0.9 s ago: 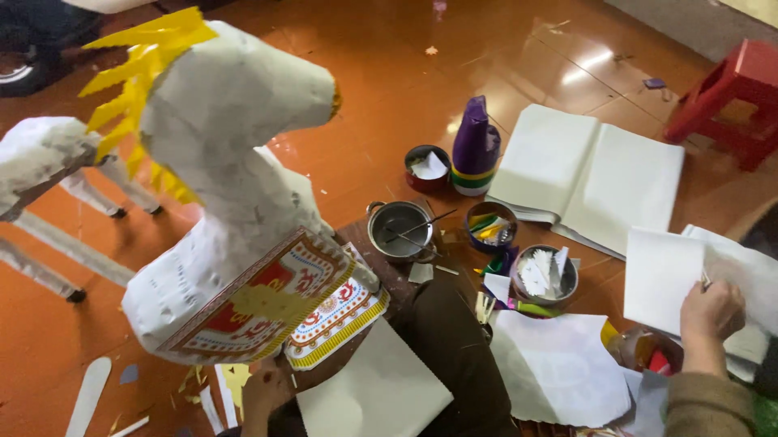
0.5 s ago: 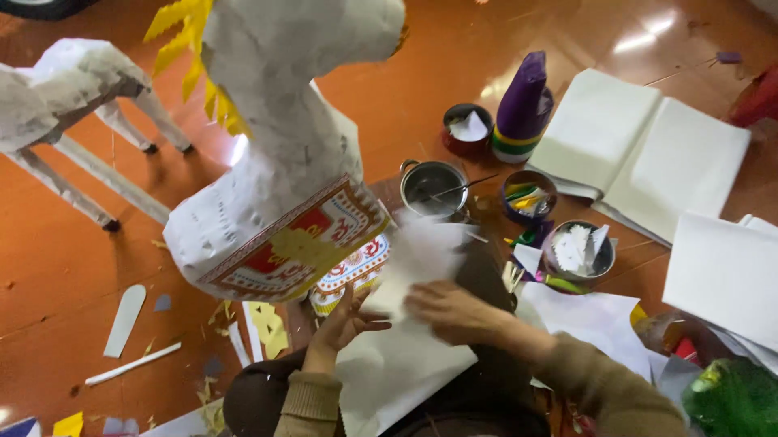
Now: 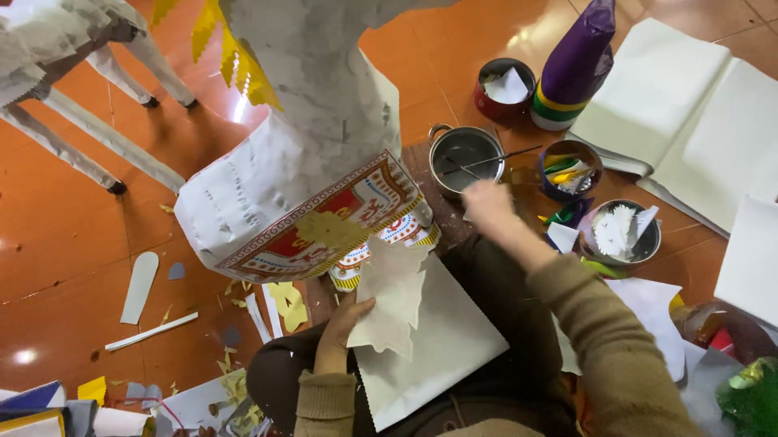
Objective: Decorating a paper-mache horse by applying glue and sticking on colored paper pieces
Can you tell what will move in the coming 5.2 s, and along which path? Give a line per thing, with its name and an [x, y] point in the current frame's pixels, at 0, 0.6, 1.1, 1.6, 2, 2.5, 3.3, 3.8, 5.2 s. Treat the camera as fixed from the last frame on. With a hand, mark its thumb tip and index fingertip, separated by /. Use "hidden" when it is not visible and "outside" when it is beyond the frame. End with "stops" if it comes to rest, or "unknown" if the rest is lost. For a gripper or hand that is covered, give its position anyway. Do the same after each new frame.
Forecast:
white paper cutout: [391, 295] [398, 295] [418, 273] [381, 278] [365, 297] [373, 308] [323, 313] [332, 311] [309, 305]
long dark glue stick: [469, 172] [461, 188] [438, 253] [398, 297] [397, 299] [415, 261] [357, 265] [390, 279] [373, 258]
left hand: [376, 296]/[373, 282] [381, 296]/[370, 268] [403, 285]/[379, 254] [363, 294]/[342, 260] [356, 311]/[343, 285] [349, 322]/[334, 275] [293, 323]/[301, 293] [280, 314]/[303, 285] [325, 334]/[326, 321]
right hand: [462, 207]/[461, 201] [477, 208]/[471, 197] [488, 300]/[474, 280] [448, 323]/[429, 315] [448, 322]/[431, 315] [464, 292]/[451, 281] [400, 299]/[386, 286] [435, 315]/[423, 309] [406, 282]/[396, 266]

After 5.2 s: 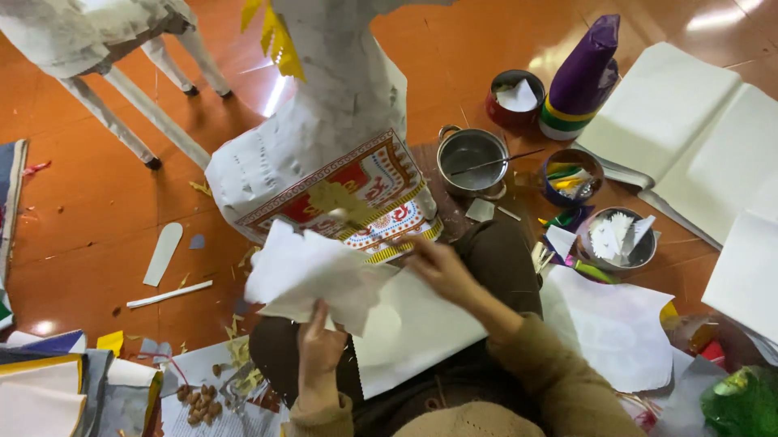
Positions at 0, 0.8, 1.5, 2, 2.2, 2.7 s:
white paper cutout: [316, 276] [288, 270] [320, 250] [318, 255] [315, 252] [317, 245]
long dark glue stick: [379, 237] [473, 187] [420, 276] [416, 253] [419, 241] [398, 280]
left hand: [329, 303]/[331, 292] [322, 306]/[296, 293] [316, 267]/[323, 252] [323, 265]/[323, 252] [324, 263]/[323, 252] [346, 271]/[331, 256]
right hand: [408, 257]/[399, 243] [502, 200]/[496, 203] [454, 287]/[450, 283] [457, 273]/[456, 267] [460, 265]/[461, 258] [442, 288]/[432, 283]

